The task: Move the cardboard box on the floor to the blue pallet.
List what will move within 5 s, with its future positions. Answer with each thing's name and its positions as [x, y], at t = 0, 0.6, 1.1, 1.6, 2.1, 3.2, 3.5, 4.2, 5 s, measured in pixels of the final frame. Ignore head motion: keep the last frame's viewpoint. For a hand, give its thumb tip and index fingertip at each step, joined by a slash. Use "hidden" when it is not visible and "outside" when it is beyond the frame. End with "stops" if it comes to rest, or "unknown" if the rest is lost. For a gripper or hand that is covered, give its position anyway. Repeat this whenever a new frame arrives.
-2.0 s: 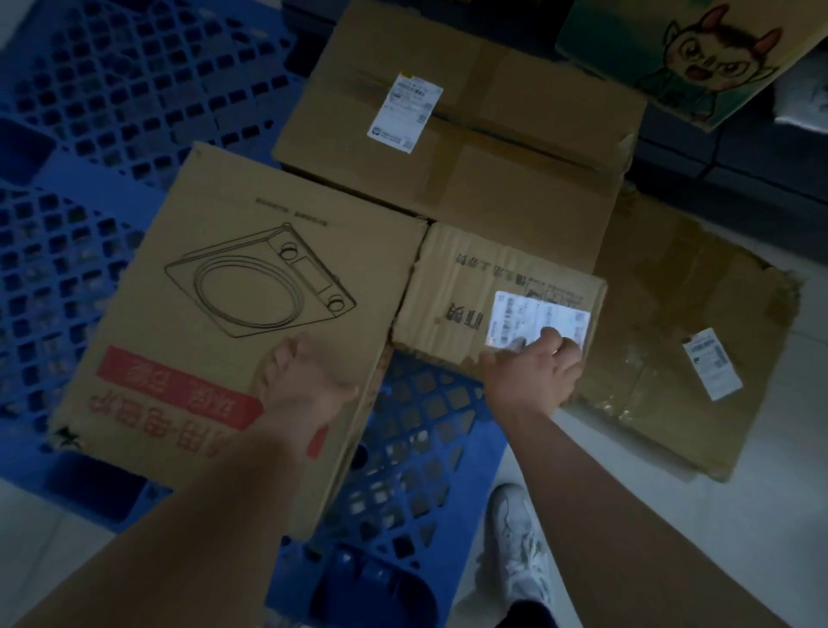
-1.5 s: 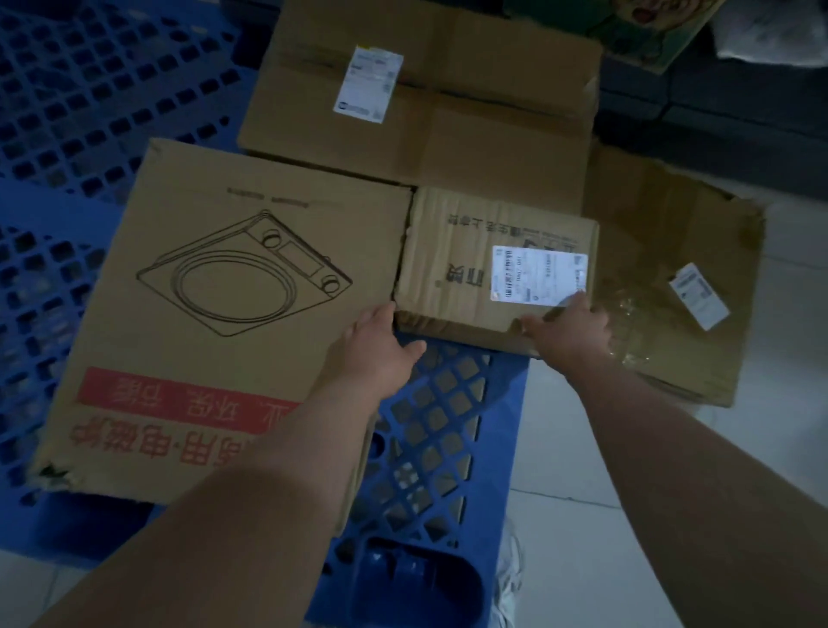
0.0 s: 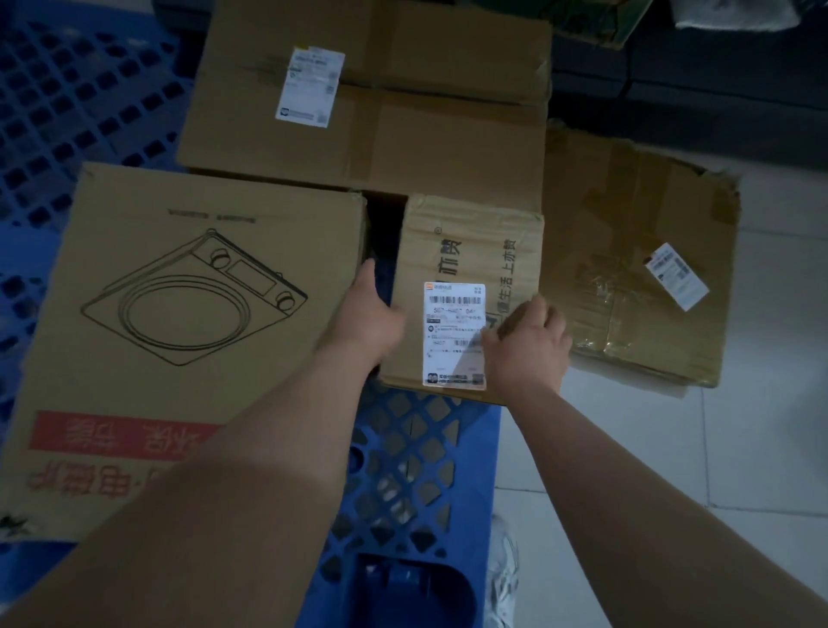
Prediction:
small cardboard box with black Chinese print: [462, 298] [339, 282] [371, 285] [399, 297] [457, 321] hidden hidden hidden hidden
induction cooker box with red stripe: [188, 343] [219, 362] [246, 364] [218, 354] [221, 361] [221, 361] hidden hidden hidden
left hand: [406, 303]/[369, 256] [131, 304]/[58, 273] [173, 298]/[94, 260] [261, 405]/[205, 318] [315, 404]/[259, 355] unknown
right hand: [490, 327]/[536, 296] [349, 311]/[397, 262] [389, 317]/[417, 270] [386, 381]/[433, 302] [445, 396]/[443, 319] unknown

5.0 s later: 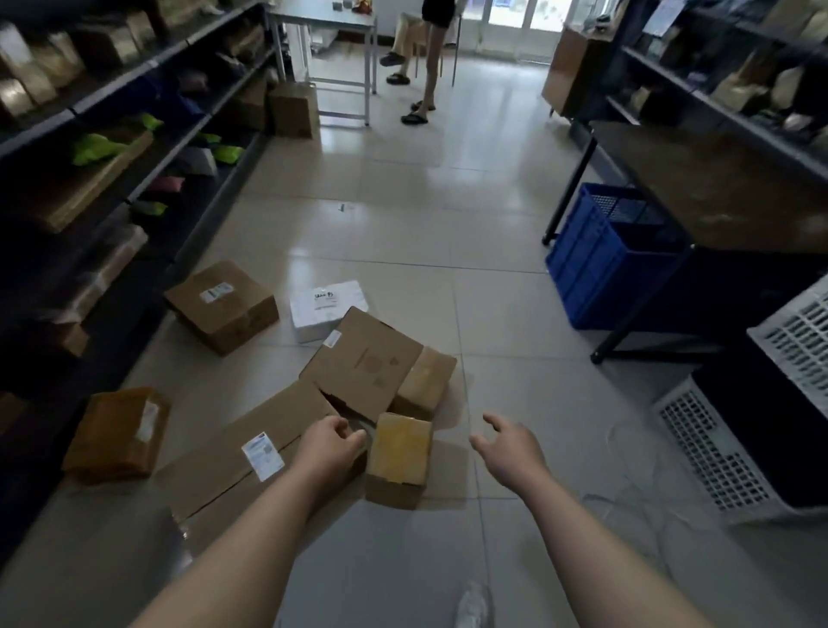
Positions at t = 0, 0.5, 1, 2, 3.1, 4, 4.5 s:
small taped cardboard box with torn label: [424, 381] [424, 381] [424, 381] [445, 368] [452, 358] [363, 410] outside
left hand: [365, 430]/[350, 422] [446, 355]/[426, 355] [427, 363]/[411, 361] [461, 390]/[427, 365] [442, 366]/[431, 365] [378, 436]/[351, 465] outside
right hand: [468, 432]/[483, 414] [506, 361]/[512, 357] [463, 365]/[470, 365] [465, 374]/[460, 373] [465, 359]/[467, 355] [378, 379]/[364, 372] outside

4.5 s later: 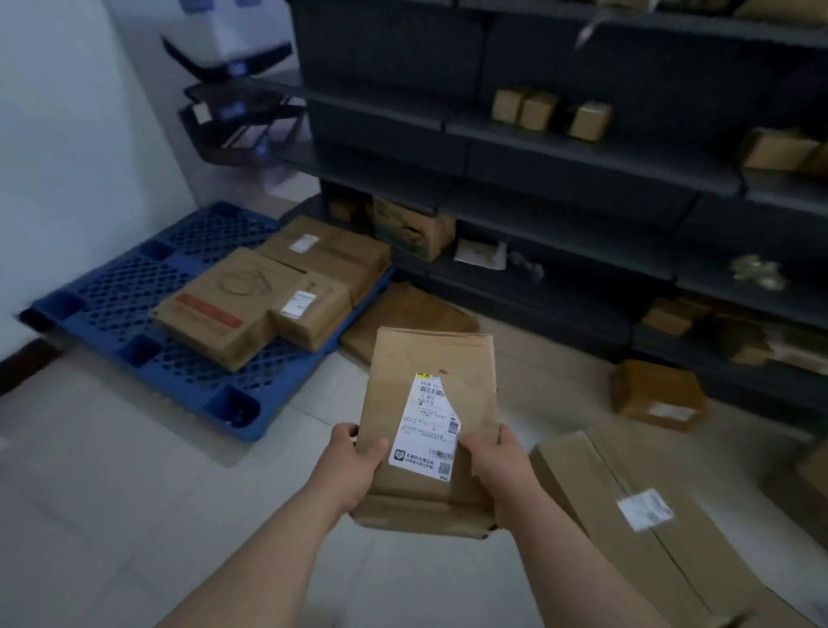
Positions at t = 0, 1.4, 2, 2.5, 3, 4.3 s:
small taped cardboard box with torn label: [428, 427] [237, 322] [256, 337] [261, 339] [261, 338] [230, 293]
left hand: [384, 433]/[362, 423] [211, 323]/[217, 325] [230, 343]/[233, 339] [235, 347]/[238, 343] [234, 345]/[238, 339] [243, 269]/[251, 268]
right hand: [468, 431]/[477, 423] [256, 335]/[269, 343] [265, 354]/[281, 359] [268, 356]/[283, 362] [267, 356]/[281, 362] [278, 278]/[296, 278]

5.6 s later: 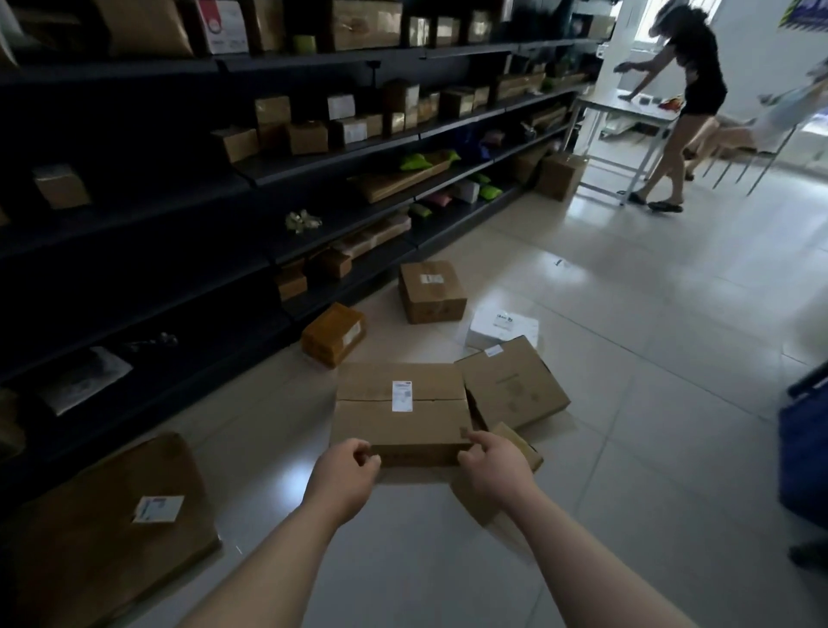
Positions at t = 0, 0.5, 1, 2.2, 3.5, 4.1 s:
large cardboard box with taped seam and QR code: [401, 409] [401, 409] [401, 409] [347, 415] [296, 435] [276, 430]
left hand: [375, 452]/[369, 442] [383, 369]/[376, 370] [387, 368]/[380, 370] [375, 434]/[351, 430] [321, 459]/[288, 490] [301, 440]/[263, 485]
right hand: [460, 449]/[469, 431] [449, 371]/[459, 366] [449, 365]/[458, 362] [404, 418]/[416, 401] [345, 427]/[363, 409] [324, 399]/[342, 379]

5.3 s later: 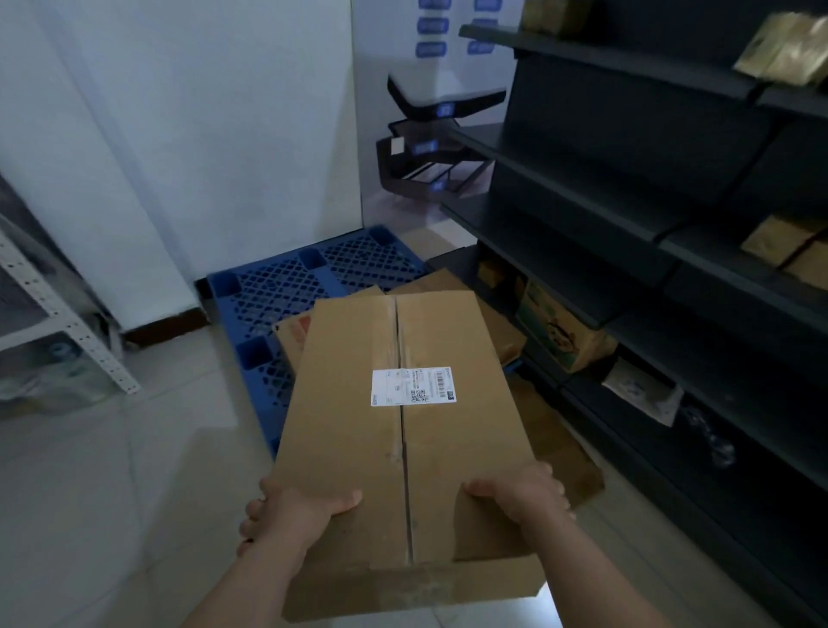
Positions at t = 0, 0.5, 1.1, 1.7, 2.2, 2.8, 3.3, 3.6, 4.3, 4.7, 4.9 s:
large cardboard box with taped seam and QR code: [404, 434] [417, 324] [404, 270] [413, 263] [431, 267] [438, 266] [447, 272] [452, 277] [468, 275] stops
left hand: [361, 489]/[273, 490] [389, 365]/[319, 376] [383, 300]/[328, 310] [395, 293]/[351, 298] [419, 301]/[379, 308] [419, 296]/[384, 293] [435, 306]/[404, 315] [432, 298]/[402, 304] [460, 305]/[430, 311] stops
right hand: [460, 479]/[537, 480] [462, 353]/[511, 355] [435, 298]/[479, 306] [437, 286]/[473, 306] [459, 286]/[480, 300] [462, 294]/[483, 312] [478, 299]/[501, 300] [492, 311]/[519, 321] [509, 304]/[540, 301] [507, 306]/[538, 299] [503, 307]/[539, 292]

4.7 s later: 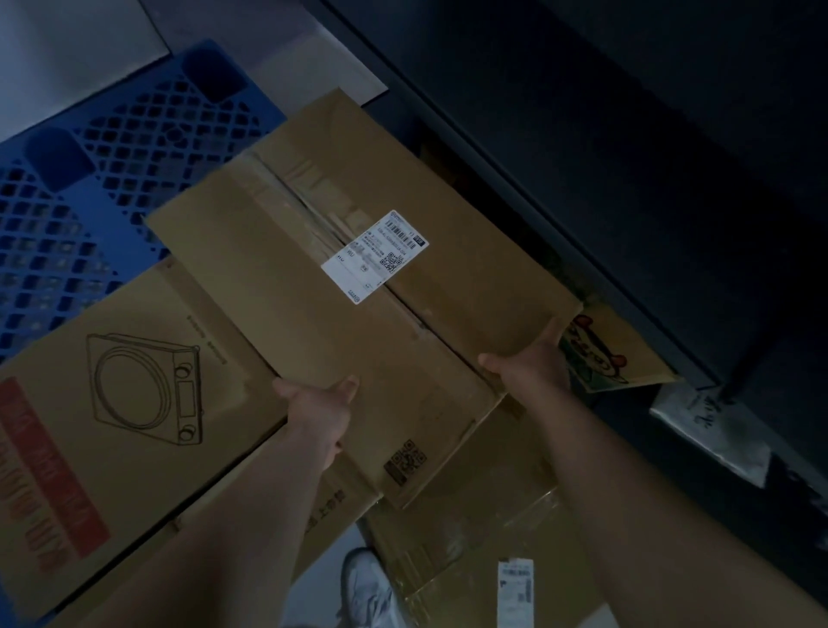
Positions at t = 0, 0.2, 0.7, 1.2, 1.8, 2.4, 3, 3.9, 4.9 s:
large cardboard box with taped seam and QR code: [366, 287] [364, 291] [359, 295] [364, 304] [221, 370] [221, 370] hidden hidden hidden
left hand: [352, 377]/[290, 382] [351, 378]/[282, 379] [336, 376]/[268, 378] [338, 389]/[265, 389] [256, 481]/[245, 426] unknown
right hand: [482, 355]/[562, 317] [473, 363]/[564, 289] [490, 361]/[570, 297] [497, 361]/[561, 316] [422, 498]/[488, 426] unknown

